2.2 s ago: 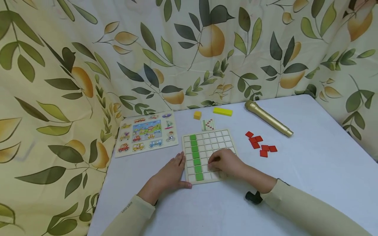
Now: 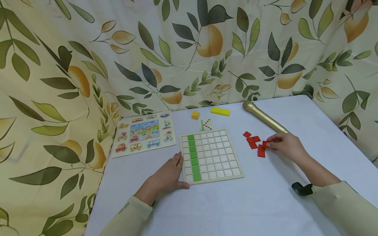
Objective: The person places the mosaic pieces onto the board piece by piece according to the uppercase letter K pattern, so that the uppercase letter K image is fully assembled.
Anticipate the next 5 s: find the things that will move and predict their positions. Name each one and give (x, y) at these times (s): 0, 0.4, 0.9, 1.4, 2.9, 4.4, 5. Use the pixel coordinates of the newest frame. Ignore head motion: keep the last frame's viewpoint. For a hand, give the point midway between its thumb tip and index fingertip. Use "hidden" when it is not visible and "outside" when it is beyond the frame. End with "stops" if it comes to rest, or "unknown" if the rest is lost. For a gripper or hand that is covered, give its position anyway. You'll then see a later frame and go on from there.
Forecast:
red square mosaic tile: (266, 144) (247, 141) (227, 144) (213, 147) (201, 156) stops
right hand: (272, 143) (254, 141) (235, 142) (220, 145) (219, 147) (260, 145) (252, 144)

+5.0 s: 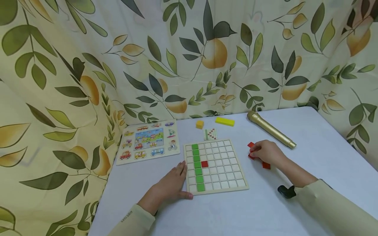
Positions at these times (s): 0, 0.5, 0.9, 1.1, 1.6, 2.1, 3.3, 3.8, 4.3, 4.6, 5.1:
red square mosaic tile: (252, 155) (235, 150) (221, 153) (216, 155) (211, 156) stops
red square mosaic tile: (251, 144) (251, 144) (251, 144) (251, 144) (251, 144) (251, 144) (251, 144) (251, 144) (248, 145) (239, 143) (223, 145)
right hand: (256, 154) (242, 149) (228, 150) (223, 152) (218, 154) (217, 155) (254, 141) (257, 145) (253, 143) (245, 141) (230, 144)

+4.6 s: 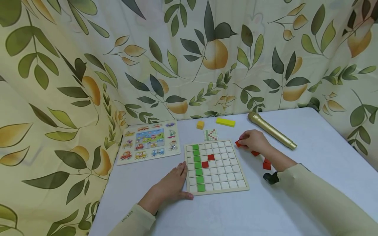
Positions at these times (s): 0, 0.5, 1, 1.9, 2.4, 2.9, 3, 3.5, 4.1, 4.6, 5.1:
red square mosaic tile: (239, 144) (224, 146) (217, 150) stops
red square mosaic tile: (261, 150) (261, 150) (261, 150) (261, 150) (261, 150) (261, 150) (261, 150) (259, 148) (243, 144) (228, 143) (220, 143)
right hand: (245, 142) (231, 144) (225, 148) (228, 147) (253, 144) (267, 149) (267, 149) (265, 146) (251, 142) (235, 141) (229, 141)

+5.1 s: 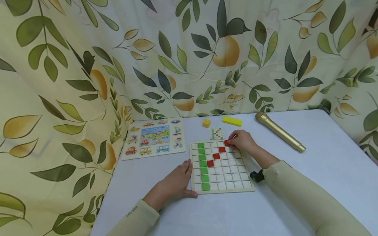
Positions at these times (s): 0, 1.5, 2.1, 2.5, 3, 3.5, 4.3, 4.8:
red square mosaic tile: (263, 154) (263, 154) (261, 154) (260, 153) (251, 155) (236, 161) (219, 170) (219, 170)
right hand: (235, 141) (259, 144) (267, 154) (265, 153) (257, 153) (242, 159) (227, 168) (226, 168)

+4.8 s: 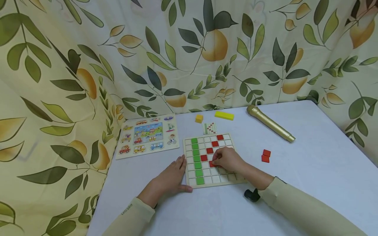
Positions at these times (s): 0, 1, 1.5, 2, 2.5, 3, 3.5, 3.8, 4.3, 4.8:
red square mosaic tile: (266, 153) (266, 153) (266, 153) (266, 152) (262, 151) (247, 154) (232, 163) (226, 168) (221, 170) (221, 170)
right hand: (219, 162) (249, 150) (269, 149) (273, 153) (269, 150) (253, 153) (238, 162) (232, 166) (229, 169) (229, 169)

